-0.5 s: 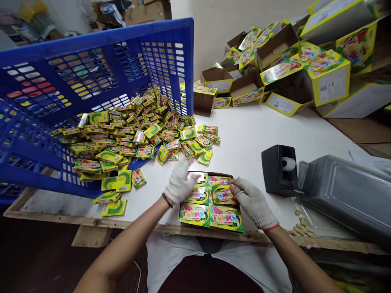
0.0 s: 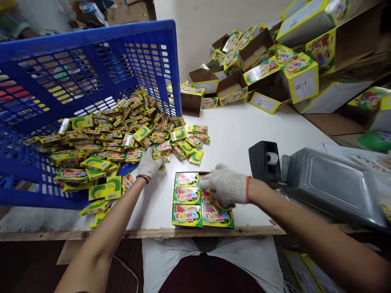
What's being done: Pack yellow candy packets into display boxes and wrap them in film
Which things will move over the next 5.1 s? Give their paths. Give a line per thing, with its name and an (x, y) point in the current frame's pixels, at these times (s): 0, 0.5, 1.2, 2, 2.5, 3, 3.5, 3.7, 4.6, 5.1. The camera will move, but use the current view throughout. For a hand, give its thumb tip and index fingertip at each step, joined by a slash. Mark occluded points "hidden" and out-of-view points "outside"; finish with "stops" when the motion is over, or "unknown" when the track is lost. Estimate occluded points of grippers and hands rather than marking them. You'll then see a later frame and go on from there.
yellow candy packet: (159, 165) (187, 182) (194, 180) (191, 182) hidden hidden hidden hidden hidden hidden
clear plastic cover: (333, 185) (333, 185) (333, 185) (333, 185) (333, 185) (333, 185) (334, 180) (334, 181) (249, 205) (201, 193)
left hand: (163, 157)/(156, 151) (179, 176)/(179, 178) (187, 177)/(185, 177) (190, 183)/(187, 172) (199, 194)/(195, 177) (207, 208)/(203, 189) (207, 208)/(203, 186) (206, 208)/(203, 187) (215, 180)/(204, 132) (177, 167)/(179, 171)
right hand: (217, 191)/(210, 190) (219, 199)/(208, 187) (215, 201)/(205, 190) (202, 175)/(197, 172) (200, 179)/(196, 170) (298, 158)/(299, 159) (300, 172)/(308, 174) (298, 168)/(304, 174) (278, 204)/(272, 202) (215, 164)/(217, 166)

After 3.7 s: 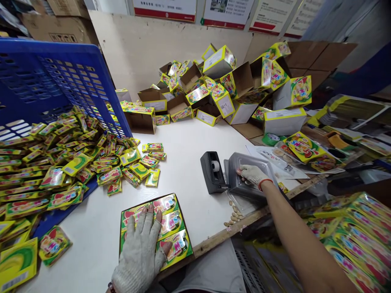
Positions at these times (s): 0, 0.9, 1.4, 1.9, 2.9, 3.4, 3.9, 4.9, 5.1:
clear plastic cover: (252, 176) (160, 258) (155, 224) (156, 233) stops
strip of clear tape: hidden hidden hidden hidden hidden (224, 181) (226, 193) (181, 211) (182, 212)
left hand: (164, 239)/(159, 214) (139, 226)/(127, 169) (125, 200)/(128, 203) (128, 210)/(135, 209) (184, 224)/(179, 199) (183, 225)/(179, 197) (183, 224)/(178, 197) (179, 215)/(179, 198) (177, 215)/(179, 199)
right hand: (233, 170)/(236, 174) (189, 242)/(196, 230) (168, 185)/(170, 186) (173, 194)/(174, 198) (186, 251)/(185, 243) (227, 177)/(227, 183) (229, 190)/(229, 196) (184, 217)/(189, 214) (178, 218)/(185, 217)

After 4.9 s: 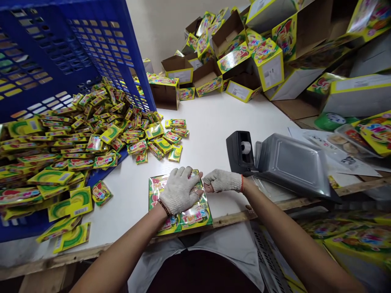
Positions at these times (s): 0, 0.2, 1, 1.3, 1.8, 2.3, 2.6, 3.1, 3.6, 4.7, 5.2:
yellow display box filled with candy packets: (180, 203) (180, 203) (176, 183) (183, 170) (181, 170) (181, 170) (182, 171) (181, 170) (183, 172) (197, 169) (197, 170)
clear plastic cover: (180, 201) (180, 201) (176, 181) (183, 169) (181, 169) (181, 169) (182, 169) (181, 168) (183, 170) (197, 168) (197, 168)
strip of clear tape: hidden hidden hidden hidden (251, 162) (243, 190) (189, 197) (184, 195) hidden hidden hidden
strip of clear tape: hidden hidden hidden hidden hidden hidden hidden hidden hidden (252, 164) (257, 178)
left hand: (201, 190)/(201, 174) (199, 190)/(201, 175) (170, 214)/(175, 203) (177, 200)/(181, 192) (173, 196)/(182, 190) (173, 196)/(178, 196) (174, 197)/(178, 197) (183, 198)/(183, 192) (167, 172)/(167, 165) (182, 200)/(189, 196) (183, 199)/(190, 197)
right hand: (206, 192)/(211, 190) (200, 192)/(206, 192) (201, 197)/(186, 190) (219, 176)/(210, 166) (255, 165)/(256, 171) (239, 182)/(242, 188) (186, 194)/(191, 202) (180, 195)/(185, 199) (193, 182)/(194, 184) (247, 170)/(247, 162) (260, 173)/(258, 177)

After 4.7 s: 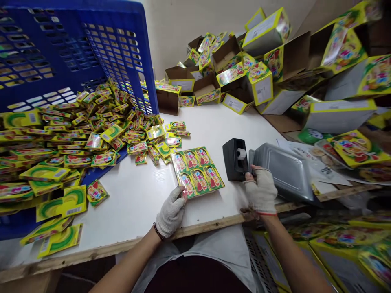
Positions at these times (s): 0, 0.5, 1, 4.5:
strip of clear tape: (247, 169) (251, 182) (226, 198) hidden
right hand: (243, 174)/(242, 167) (254, 177)/(252, 181) (223, 193)/(226, 200) unknown

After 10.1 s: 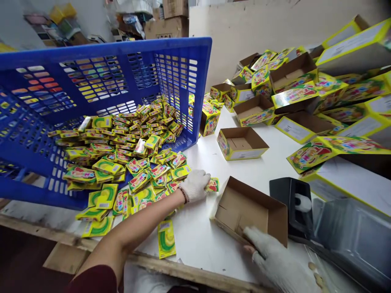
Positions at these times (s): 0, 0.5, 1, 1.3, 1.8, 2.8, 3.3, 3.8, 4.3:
yellow candy packet with watermelon picture: (211, 185) (200, 225) (207, 220) (210, 224) (223, 248) (225, 257) (230, 266) (229, 255) (222, 246)
left hand: (206, 190)/(209, 181) (200, 241)/(204, 213) (205, 228)/(204, 201) (212, 233)/(204, 203) (217, 231)/(216, 228) (223, 246)/(220, 240) (230, 253)/(221, 246) (230, 242)/(231, 236) (219, 243)/(216, 231)
right hand: (250, 243)/(240, 232) (218, 234)/(207, 221) (220, 230)/(214, 211) (218, 229)/(215, 215) (226, 238)/(221, 225) (224, 245)/(211, 229) (228, 253)/(215, 234) (230, 243)/(219, 231) (225, 237)/(219, 222)

